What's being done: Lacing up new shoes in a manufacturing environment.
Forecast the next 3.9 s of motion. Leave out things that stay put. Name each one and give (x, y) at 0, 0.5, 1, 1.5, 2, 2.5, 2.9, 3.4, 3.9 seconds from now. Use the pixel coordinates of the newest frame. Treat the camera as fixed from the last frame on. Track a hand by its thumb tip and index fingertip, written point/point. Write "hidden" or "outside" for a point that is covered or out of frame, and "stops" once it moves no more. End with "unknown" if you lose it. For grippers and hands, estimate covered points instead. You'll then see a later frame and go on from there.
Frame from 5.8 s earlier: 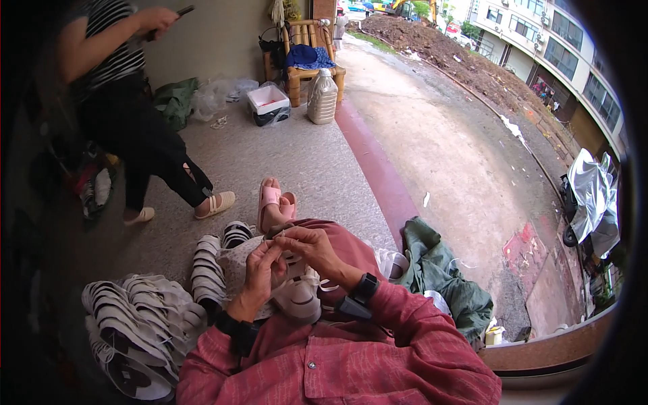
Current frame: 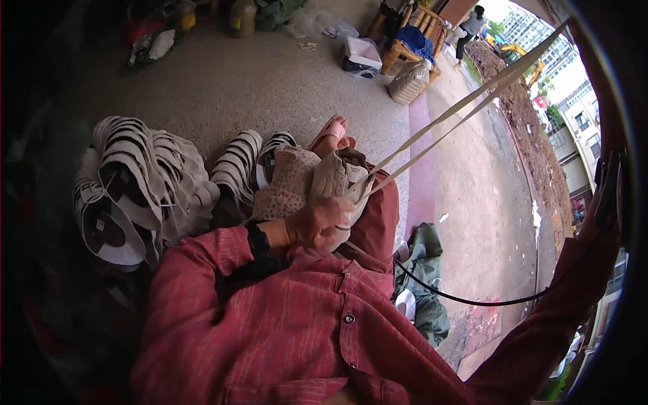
white flat shoelace: hidden hidden (371, 206) (336, 199) (351, 210) (368, 208) (363, 201) (356, 202) (337, 203)
left hand: (335, 231)/(345, 224) (353, 210)/(361, 196) (332, 172)/(335, 188) (265, 176)/(262, 171) (353, 202)/(352, 196) (349, 203)/(347, 199) (345, 203)/(345, 199) (345, 199)/(345, 195) (338, 171)/(339, 171)

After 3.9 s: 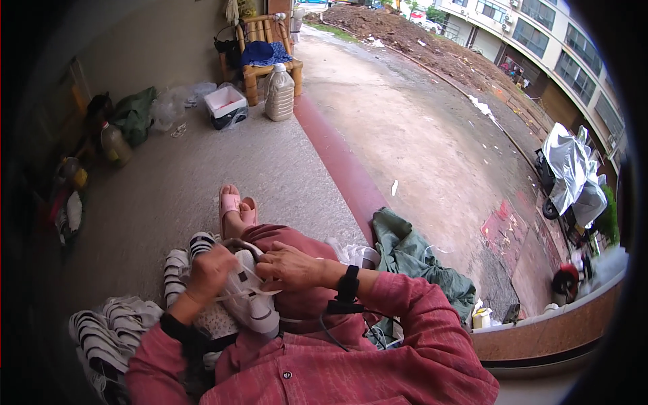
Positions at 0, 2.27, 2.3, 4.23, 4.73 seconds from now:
white flat shoelace: (248, 290) (270, 257) (271, 257) hidden hidden
left hand: (228, 261)/(229, 261) (269, 301)/(256, 257) (269, 301)/(257, 256) unknown
right hand: (266, 289)/(265, 276) (272, 203)/(271, 209) (273, 202)/(272, 207) (229, 288)/(230, 277) (226, 281)/(226, 266)

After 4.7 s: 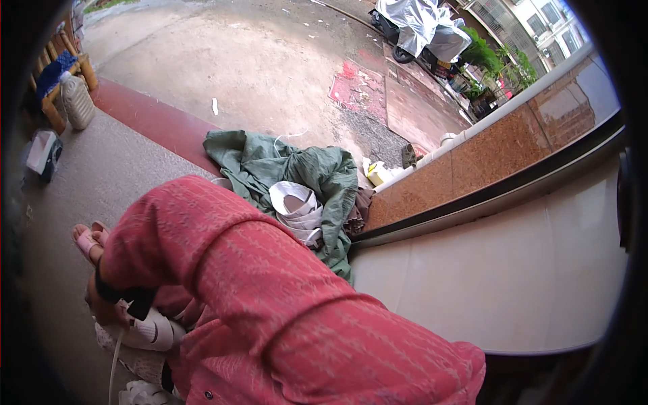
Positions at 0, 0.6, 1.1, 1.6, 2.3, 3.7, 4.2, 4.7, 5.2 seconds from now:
white sneaker: (142, 326) (143, 333) (136, 323) (139, 323) (140, 317) (142, 322) (135, 322) (138, 319) (127, 316)
white flat shoelace: hidden (128, 360) (126, 348) (135, 330) (129, 318) (135, 301) (147, 280) (153, 275) (133, 298)
right hand: (129, 326)/(119, 312) (138, 343)/(126, 331) (133, 337)/(124, 327) (137, 334)/(122, 323) (130, 324)/(123, 314) (127, 324)/(127, 317) (131, 333)/(126, 322) (138, 332)/(134, 328) (180, 352)/(171, 353)

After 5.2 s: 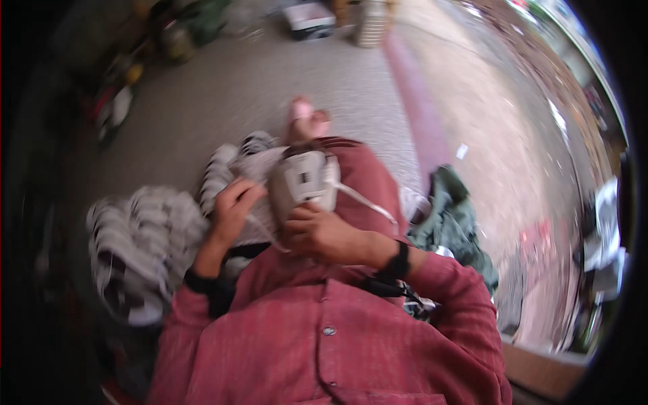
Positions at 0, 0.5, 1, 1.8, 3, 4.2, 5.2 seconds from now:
white sneaker: (306, 192) (299, 201) (304, 205) (303, 207) (305, 199) (291, 196) (295, 203)
white flat shoelace: (329, 192) (297, 217) (300, 219) (303, 214) (328, 177) (314, 189) (314, 194)
left hand: (257, 190)/(259, 193) (278, 200)/(275, 204) (283, 199)/(279, 204) (287, 199)/(282, 187) (289, 210)/(290, 205) (192, 165)/(203, 142) (313, 184)/(315, 178)
right hand: (302, 257)/(296, 249) (324, 204)/(316, 198) (325, 197)/(318, 190) (298, 194)/(291, 189) (456, 112)/(456, 112) (474, 154)/(471, 148) (333, 186)/(332, 192)

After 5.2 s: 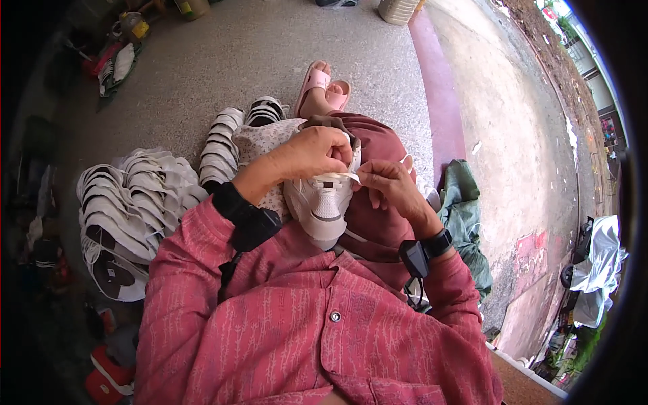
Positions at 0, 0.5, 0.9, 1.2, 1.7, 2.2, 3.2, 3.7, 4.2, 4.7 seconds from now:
white sneaker: (321, 188) (321, 189) (322, 187) (322, 181) (329, 178) (319, 182) (305, 185) (311, 182) stops
white flat shoelace: (339, 178) (339, 177) (345, 176) (326, 176) (320, 166) (301, 166) (305, 154) (301, 156) (324, 170) (325, 175)
left hand: (340, 167)/(343, 160) (342, 165)/(345, 161) (345, 169)/(348, 164) (321, 127)/(319, 124) (235, 119)/(233, 111) (280, 178)/(274, 149) (296, 163)/(297, 123) (278, 166)/(288, 144) (303, 172)/(299, 166) (199, 148)/(202, 141)
right hand: (362, 173)/(358, 179) (361, 171)/(358, 150) (356, 171)/(361, 158) (356, 153)/(357, 156) (364, 153)/(362, 150) (326, 164)/(336, 157) (309, 147)/(313, 148) (313, 143)/(314, 139) (382, 143)/(371, 134) (503, 211)/(500, 202)

